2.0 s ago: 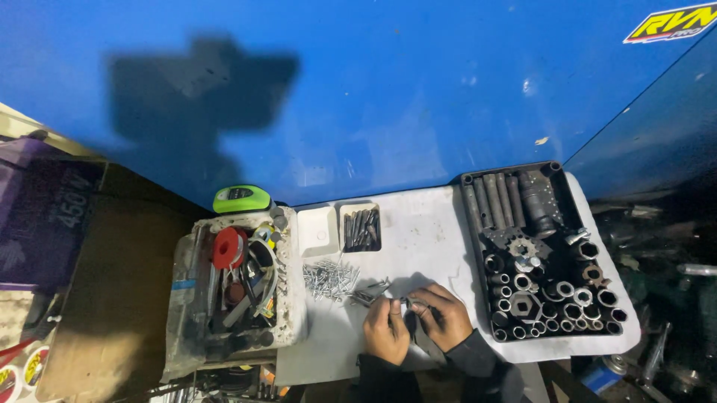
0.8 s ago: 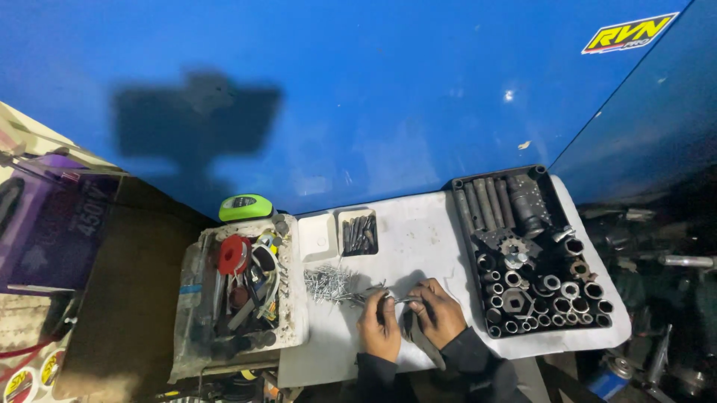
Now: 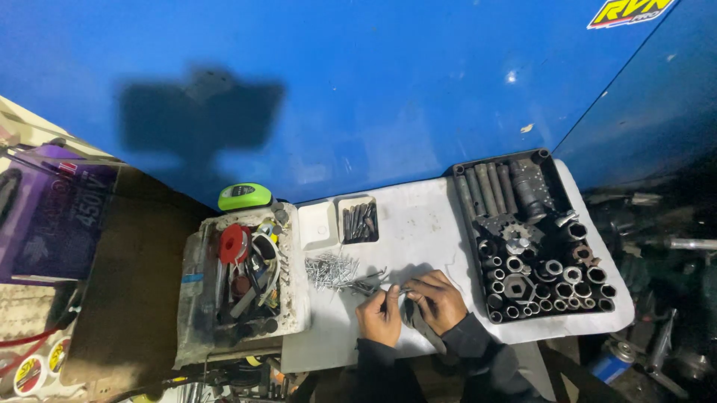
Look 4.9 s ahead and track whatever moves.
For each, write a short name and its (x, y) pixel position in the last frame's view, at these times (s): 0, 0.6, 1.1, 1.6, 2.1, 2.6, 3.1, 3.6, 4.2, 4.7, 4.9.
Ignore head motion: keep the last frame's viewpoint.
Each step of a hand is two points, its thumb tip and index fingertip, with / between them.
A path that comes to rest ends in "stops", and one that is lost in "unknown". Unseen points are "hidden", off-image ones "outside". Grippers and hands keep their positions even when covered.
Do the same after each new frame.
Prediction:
left hand: (389, 321)/(388, 323) (395, 299)/(393, 298) (399, 292)/(395, 294) (401, 294)/(399, 290) (404, 290)/(397, 306) (399, 297)/(397, 296) (400, 291)/(398, 301) (399, 288)/(398, 303) (387, 289)/(388, 284) (382, 288)/(383, 284) (390, 289)/(390, 289)

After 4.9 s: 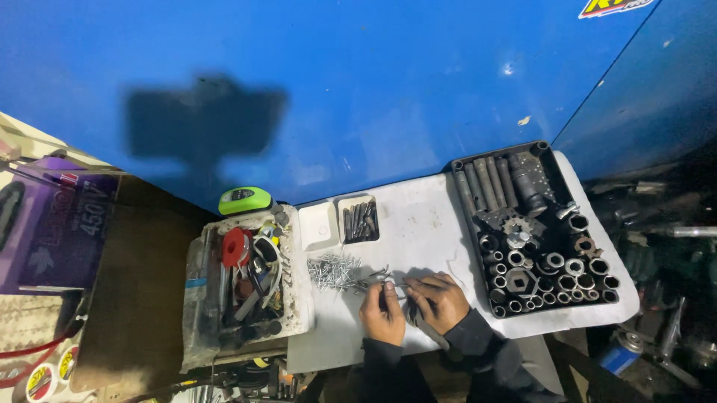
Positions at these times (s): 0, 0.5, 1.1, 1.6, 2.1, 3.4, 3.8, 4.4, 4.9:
dark metal drill bit: (394, 284) (398, 288) (409, 284) (414, 289) (409, 287) (402, 288) (408, 290) (405, 298) (404, 299)
left hand: (389, 287)/(389, 287) (394, 289)/(393, 289) (408, 296)/(409, 283) (403, 305)/(411, 283) (402, 294)/(406, 288) (389, 288)/(392, 277) (398, 298)/(404, 280) (400, 291)/(399, 284) (397, 283)/(401, 284)
right hand: (413, 296)/(408, 286) (410, 298)/(409, 282) (431, 280)/(433, 273) (422, 306)/(418, 286) (418, 299)/(418, 291) (421, 297)/(417, 286) (424, 299)/(421, 287) (420, 302)/(419, 292) (416, 298)/(418, 294)

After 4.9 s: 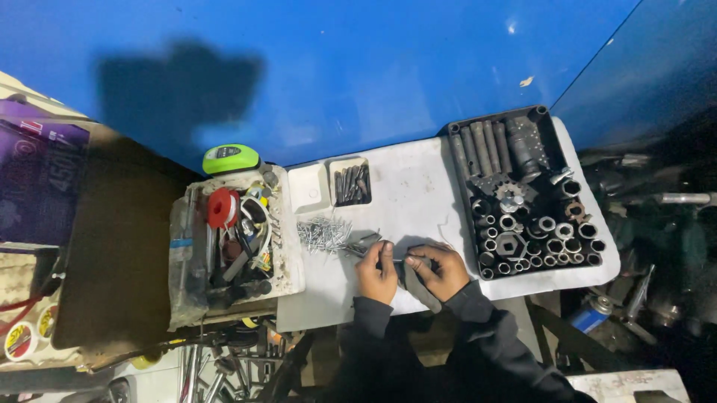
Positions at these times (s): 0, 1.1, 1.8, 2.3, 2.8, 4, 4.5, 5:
left hand: (389, 245)/(393, 246) (384, 244)/(391, 243) (390, 245)/(395, 236) (396, 248)/(393, 243) (407, 244)/(393, 236) (394, 248)/(390, 239) stops

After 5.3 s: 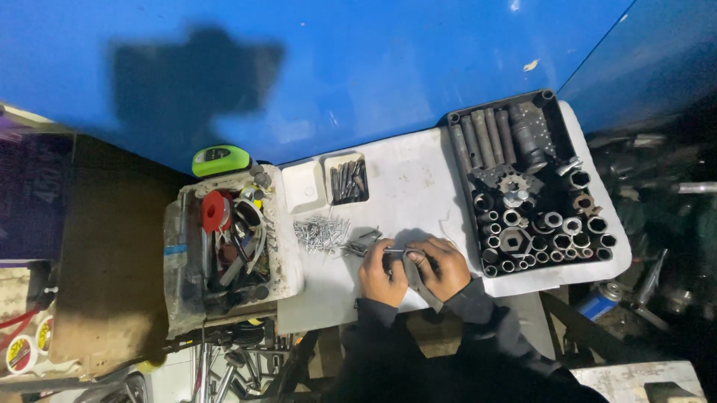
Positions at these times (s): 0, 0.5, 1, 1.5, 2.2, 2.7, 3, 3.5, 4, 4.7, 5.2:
dark metal drill bit: (399, 251) (398, 246) (388, 245) (378, 249) (412, 247) stops
left hand: (396, 255)/(395, 243) (390, 248)/(394, 237) (372, 249)/(375, 239) (382, 246)/(375, 234) (407, 252)/(411, 245) (407, 253)/(412, 247) (408, 252)/(414, 244) (409, 249)/(412, 243) stops
right hand: (407, 254)/(406, 247) (411, 251)/(408, 244) (408, 254)/(407, 245) (403, 263)/(402, 258) (420, 251)/(423, 245) stops

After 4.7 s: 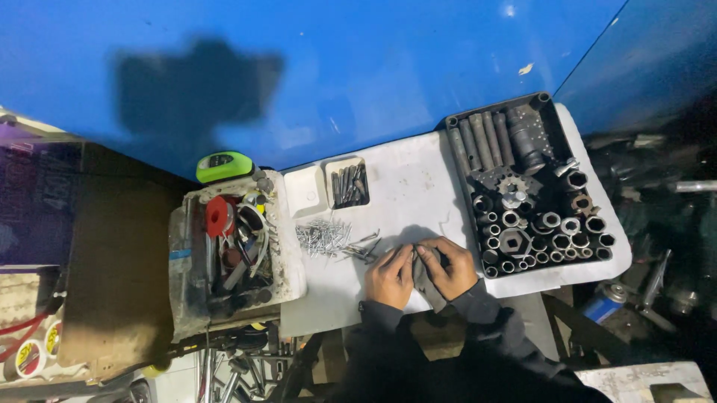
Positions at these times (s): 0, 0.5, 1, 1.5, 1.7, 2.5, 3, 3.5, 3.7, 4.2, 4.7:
dark metal drill bit: (414, 247) (415, 248) (403, 248) (375, 238) (354, 217) (350, 193) (349, 183) hidden hidden hidden hidden
left hand: (411, 253)/(414, 247) (413, 251)/(415, 246) (404, 250)/(403, 244) (378, 238)/(374, 237) (358, 225)/(354, 224) (358, 203)/(343, 197) (366, 206)/(344, 197) (373, 245)/(362, 230) (376, 268)/(372, 253) (379, 267)/(383, 259) (402, 258)/(402, 254)

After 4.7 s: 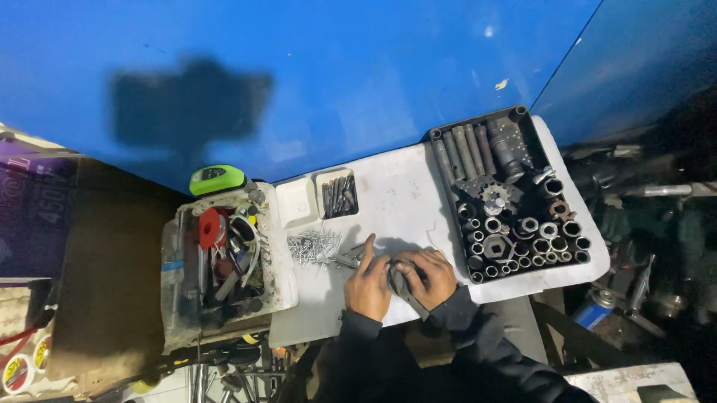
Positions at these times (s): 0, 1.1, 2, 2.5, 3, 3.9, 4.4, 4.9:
left hand: (387, 265)/(388, 262) (377, 271)/(380, 270) (385, 276)/(384, 282) (376, 278)/(374, 283) (384, 266)/(389, 265) (388, 276)/(395, 273) (367, 268)/(371, 282) (374, 272)/(373, 279)
right hand: (397, 264)/(399, 257) (393, 270)/(398, 260) (396, 275)/(392, 265) (397, 272)/(395, 266) (398, 269)/(397, 264) (399, 266)/(405, 257) (391, 277)/(393, 267) (391, 280)/(392, 270)

